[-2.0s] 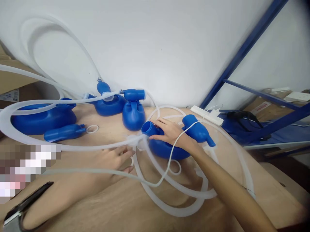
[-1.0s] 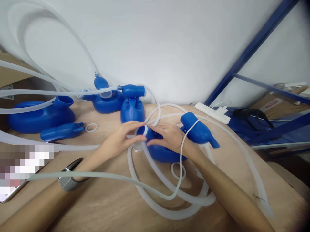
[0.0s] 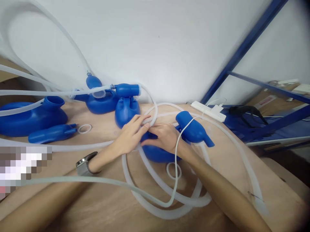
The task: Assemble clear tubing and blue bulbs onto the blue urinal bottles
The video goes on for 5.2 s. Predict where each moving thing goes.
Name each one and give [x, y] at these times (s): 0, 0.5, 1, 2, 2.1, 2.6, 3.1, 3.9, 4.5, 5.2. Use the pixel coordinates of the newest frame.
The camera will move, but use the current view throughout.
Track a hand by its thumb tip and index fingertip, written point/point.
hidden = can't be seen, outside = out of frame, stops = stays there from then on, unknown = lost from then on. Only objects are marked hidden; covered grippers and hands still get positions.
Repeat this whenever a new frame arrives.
blue urinal bottle: [160, 150] [162, 148] [164, 146] [172, 136] [172, 137] [173, 144] stops
blue bulb funnel with handle: [193, 129] [193, 129] [193, 129] [184, 109] [182, 102] [192, 102] [211, 103] [174, 125] [171, 123] [152, 118]
white sealing ring: [139, 132] [141, 133] hidden hidden hidden [147, 123] stops
white sealing ring: [173, 170] [173, 170] [173, 170] [173, 170] [173, 170] [173, 170] [169, 153] [160, 123] [153, 120] [131, 104]
left hand: [148, 124]/[151, 120] [145, 152]/[156, 114] [151, 132]/[152, 119] [157, 129]/[154, 123] [158, 129]/[155, 123] [174, 161]/[171, 157] [174, 176]/[175, 177] [159, 136]/[165, 113] [158, 133]/[157, 108] [140, 109]/[140, 89]
right hand: [140, 144]/[143, 132] [139, 143]/[146, 134] [148, 136]/[148, 121] [174, 111]/[182, 99] [173, 106]/[184, 87] unknown

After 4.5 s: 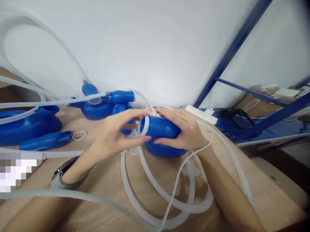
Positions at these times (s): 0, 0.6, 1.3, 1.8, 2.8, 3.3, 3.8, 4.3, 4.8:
blue bulb funnel with handle: [162, 128] [146, 123] [150, 124] [153, 127] [186, 118] [168, 118] [167, 119] [162, 131] [157, 142]
white sealing ring: [146, 126] [125, 111] [130, 118] [133, 122] [175, 107] [154, 110] [153, 111] [144, 122] hidden
translucent cap with tether loop: [122, 148] [122, 148] [122, 148] [122, 148] [122, 148] [123, 144] [129, 136] [141, 122] [136, 135]
left hand: [151, 137]/[150, 114] [134, 115]/[134, 96] [144, 120]/[140, 104] [148, 130]/[141, 96] [128, 140]/[127, 138] [126, 146]/[130, 144] unknown
right hand: [155, 144]/[155, 109] [147, 136]/[152, 118] [153, 131]/[152, 113] [158, 135]/[152, 116] [190, 124]/[188, 111] [168, 123]/[169, 111] [168, 124]/[169, 111] [163, 144]/[163, 120] [156, 160]/[158, 128]

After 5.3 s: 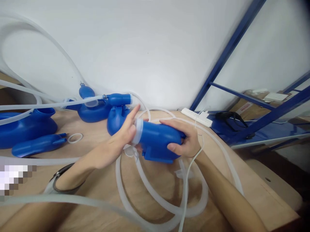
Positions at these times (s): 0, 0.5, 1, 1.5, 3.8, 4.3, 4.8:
blue bulb funnel with handle: [159, 140] [161, 137] [148, 118] [150, 116] [184, 129] stops
translucent cap with tether loop: [138, 131] [139, 132] [132, 122] [135, 126] hidden hidden hidden
clear corrugated tube with connector cap: [171, 206] [171, 206] [171, 206] [171, 206] [171, 206] [171, 206] [177, 189]
right hand: [164, 146]/[158, 121] [168, 133]/[157, 119] [147, 143]/[149, 130] [153, 138]/[153, 137] [183, 122]/[183, 116] [187, 120]/[206, 95] [241, 119]/[237, 84]

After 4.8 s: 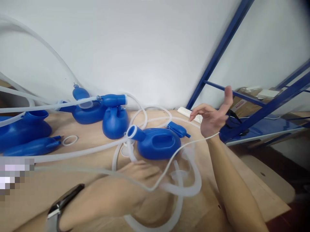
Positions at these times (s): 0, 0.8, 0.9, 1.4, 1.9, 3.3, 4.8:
clear corrugated tube with connector cap: [170, 188] [106, 109] [106, 108] [55, 149] [94, 122] [85, 146] [80, 132]
left hand: [152, 180]/[168, 182] [105, 113]/[113, 110] [103, 112]/[110, 109] [124, 155]/[137, 127] [108, 123]/[106, 123] [134, 137]/[137, 123] [146, 134]/[140, 129]
right hand: [229, 116]/[227, 82] [167, 150]/[160, 111] [157, 141]/[158, 107] [139, 140]/[136, 129] [149, 151]/[149, 132] [151, 139]/[150, 131] [151, 132]/[151, 134]

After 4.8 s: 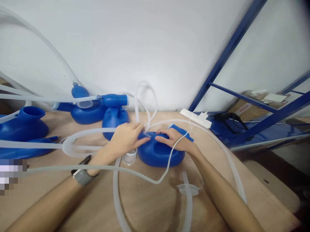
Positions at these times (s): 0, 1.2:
right hand: [153, 137]/[153, 138] [156, 141]/[147, 139]

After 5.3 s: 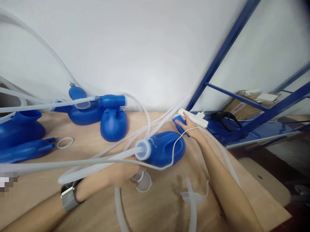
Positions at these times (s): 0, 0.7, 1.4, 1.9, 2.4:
blue bulb funnel with handle: [180, 124] [197, 116] [184, 118] [175, 119] [175, 120]
translucent cap with tether loop: hidden [196, 100] [184, 101] [175, 102] [172, 104]
translucent cap with tether loop: hidden [145, 181] [142, 173] [139, 166] [139, 166]
right hand: [175, 120]/[180, 112] [217, 104]/[185, 108] unknown

